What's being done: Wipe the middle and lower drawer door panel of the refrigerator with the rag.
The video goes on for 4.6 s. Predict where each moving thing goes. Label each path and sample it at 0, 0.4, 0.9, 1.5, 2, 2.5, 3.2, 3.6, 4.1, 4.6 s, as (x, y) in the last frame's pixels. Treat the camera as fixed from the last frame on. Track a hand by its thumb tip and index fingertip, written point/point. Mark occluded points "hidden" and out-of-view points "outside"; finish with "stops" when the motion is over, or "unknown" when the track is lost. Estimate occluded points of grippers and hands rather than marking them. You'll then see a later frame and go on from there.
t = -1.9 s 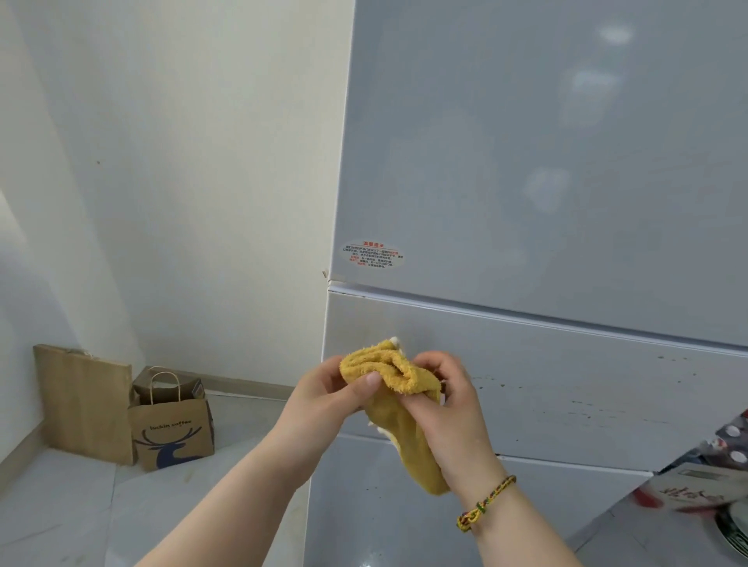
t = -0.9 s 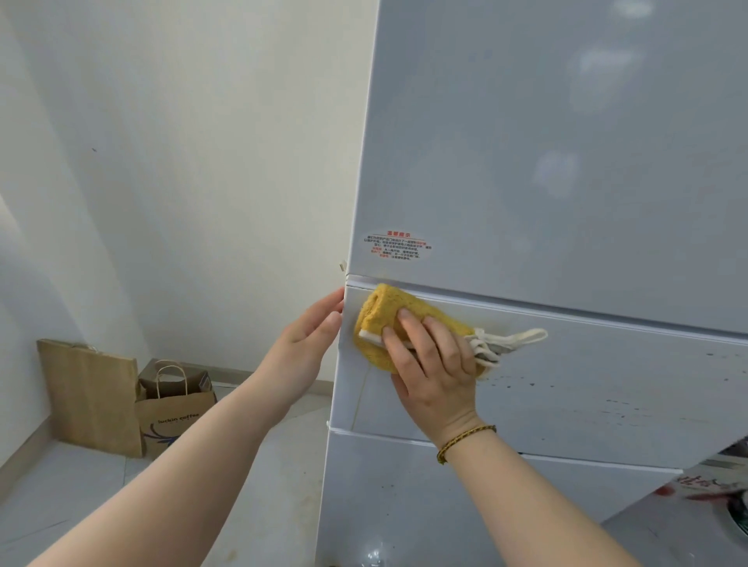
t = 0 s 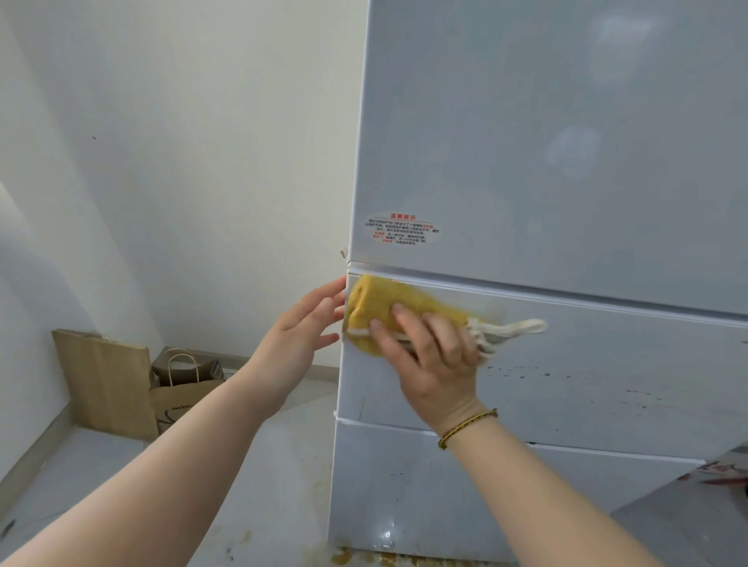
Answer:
yellow rag: (403, 316) (410, 337) (391, 420) (405, 408) (395, 376) (456, 350) (500, 397) (505, 393) (533, 384) (531, 423)
left hand: (344, 290)/(360, 275) (339, 293)/(360, 274) (348, 308)/(361, 276) (349, 328)/(355, 278) (349, 329)/(355, 282) (406, 359)/(374, 302) (445, 361)/(416, 311) (438, 364)/(415, 315) (439, 366)/(420, 315) (440, 368)/(417, 309)
right hand: (388, 331)/(371, 315) (407, 343)/(386, 338) (390, 428)/(378, 426) (394, 409)/(385, 410) (378, 380)/(365, 374) (440, 357)/(430, 349) (494, 391)/(473, 393) (489, 397)/(480, 395) (515, 394)/(503, 389) (527, 422)/(505, 428)

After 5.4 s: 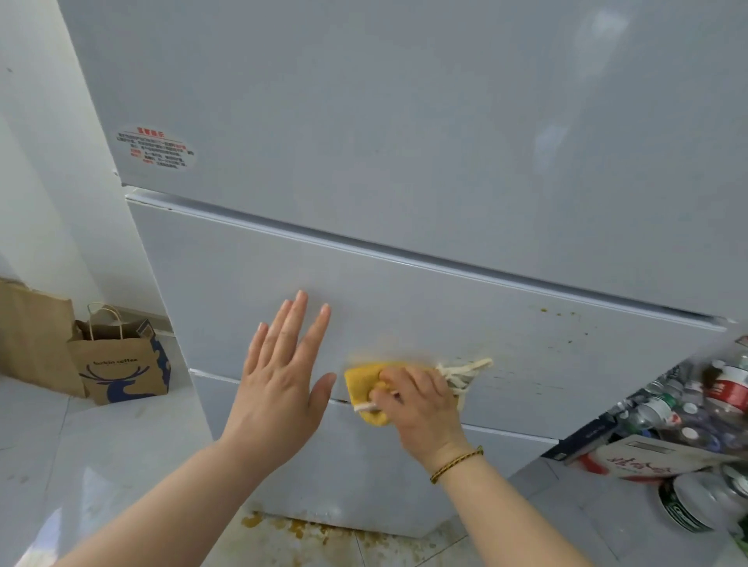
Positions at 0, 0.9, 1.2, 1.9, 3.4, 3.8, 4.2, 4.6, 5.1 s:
yellow rag: (397, 386) (540, 313) (463, 391) (457, 430) (550, 424) (482, 423) (376, 398) (166, 393) (409, 326)
left hand: (329, 367)/(326, 295) (350, 377)/(333, 300) (367, 364)/(344, 300) (391, 386)/(397, 318) (430, 390)/(440, 321) (382, 383)/(376, 317) (220, 352)/(174, 293) (177, 353)/(147, 280) (184, 287)/(150, 232)
right hand: (389, 383)/(379, 389) (575, 317)/(539, 305) (457, 387)/(442, 389) (450, 433)/(438, 433) (543, 420)/(528, 417) (489, 442)/(493, 422) (375, 412)/(386, 399) (184, 390)/(177, 367) (419, 327)/(447, 315)

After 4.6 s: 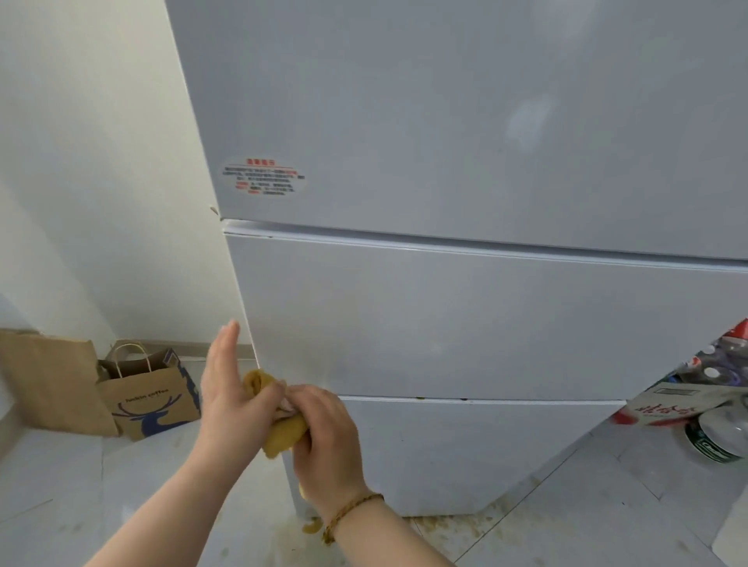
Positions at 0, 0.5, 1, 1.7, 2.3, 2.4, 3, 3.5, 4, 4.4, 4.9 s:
yellow rag: (278, 419) (510, 315) (436, 306) (331, 326) (326, 381) (331, 386) (440, 377) (555, 297) (520, 404) (501, 439) outside
left hand: (279, 378)/(236, 310) (285, 312)/(237, 261) (286, 314)/(241, 263) (245, 300)/(241, 270) (268, 338)/(231, 259) (266, 339)/(224, 262) (366, 377)/(355, 304) (454, 382)/(456, 307) (474, 379)/(450, 315) (488, 419)/(463, 388) outside
right hand: (294, 413)/(281, 391) (528, 315)/(545, 299) (422, 300)/(460, 274) (311, 337)/(280, 319) (316, 389)/(295, 381) (326, 392)/(306, 387) (437, 379)/(413, 372) (572, 297)/(550, 285) (528, 415)/(511, 395) (500, 442)/(494, 394) outside

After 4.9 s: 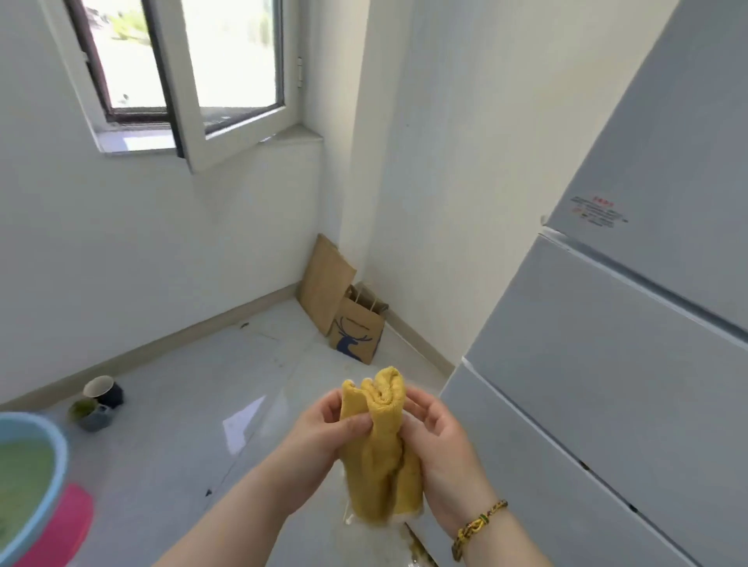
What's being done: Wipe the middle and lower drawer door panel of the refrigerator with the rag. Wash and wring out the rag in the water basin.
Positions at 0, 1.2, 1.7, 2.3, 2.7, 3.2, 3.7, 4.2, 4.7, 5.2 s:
yellow rag: (380, 444) outside outside outside outside outside outside outside outside outside
left hand: (375, 422)/(381, 407) outside outside outside outside outside outside outside outside outside
right hand: (382, 407)/(389, 386) outside outside outside outside outside outside outside outside outside

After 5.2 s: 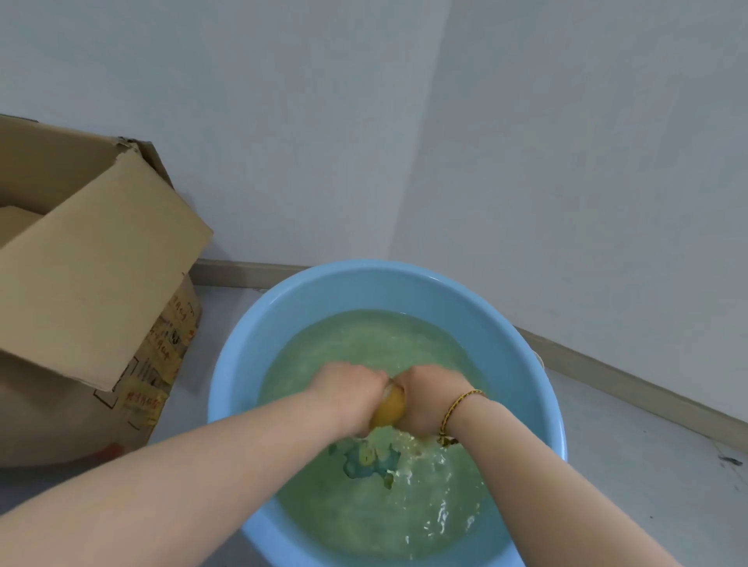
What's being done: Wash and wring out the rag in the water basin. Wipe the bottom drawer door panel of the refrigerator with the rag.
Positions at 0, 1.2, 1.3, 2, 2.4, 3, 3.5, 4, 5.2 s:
yellow rag: (389, 403) (381, 366) (378, 372) (417, 324) (622, 155) hidden hidden hidden hidden
left hand: (366, 408)/(377, 380) (424, 307)/(397, 330) (412, 317)/(393, 341) (413, 301)/(427, 312) (683, 90)/(616, 131) unknown
right hand: (393, 406)/(393, 409) (340, 403)/(364, 404) (344, 411)/(369, 411) (366, 367)/(381, 339) (609, 123)/(647, 91) unknown

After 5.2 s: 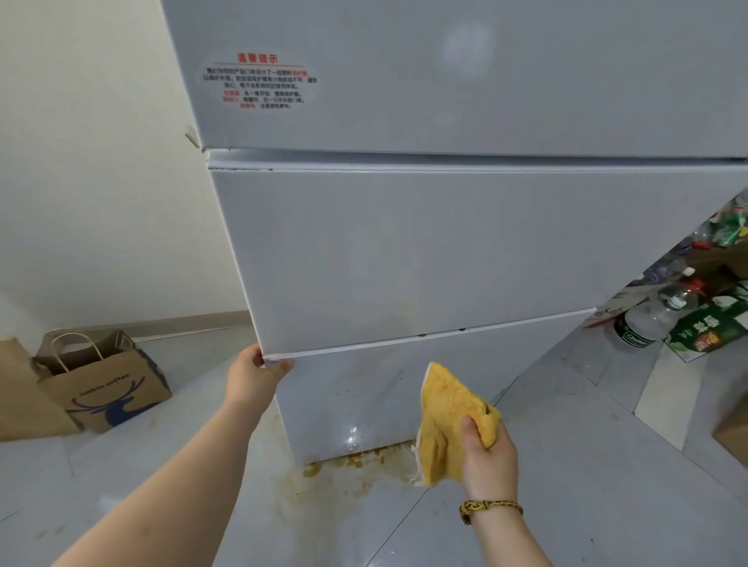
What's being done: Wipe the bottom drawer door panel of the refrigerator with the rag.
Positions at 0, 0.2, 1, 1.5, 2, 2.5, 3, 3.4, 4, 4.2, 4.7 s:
yellow rag: (451, 423) (465, 419) (468, 393) (425, 423) (497, 373) (463, 371) (464, 392) (451, 422) (432, 474) (443, 483) (393, 445)
grey refrigerator bottom door: (397, 392) (402, 400) (431, 432) (436, 419) (431, 418) (420, 410) (411, 394) (418, 387) stops
left hand: (289, 360)/(281, 350) (295, 380)/(282, 371) (349, 471)/(313, 423) (342, 464)/(308, 419) (339, 459)/(305, 413) (321, 430)/(282, 411) (305, 383)/(266, 362) (292, 364)/(253, 351) (432, 438)/(432, 431) (449, 439)/(437, 433) (378, 406)/(371, 407)
right hand: (466, 411)/(462, 402) (486, 409)/(482, 400) (455, 468)/(454, 386) (387, 485)/(388, 408) (478, 400)/(466, 370) (448, 424)/(441, 370) (460, 394)/(455, 367) (455, 408)/(442, 392) (419, 438)/(437, 432) (427, 465)/(438, 429) (390, 441)/(385, 426)

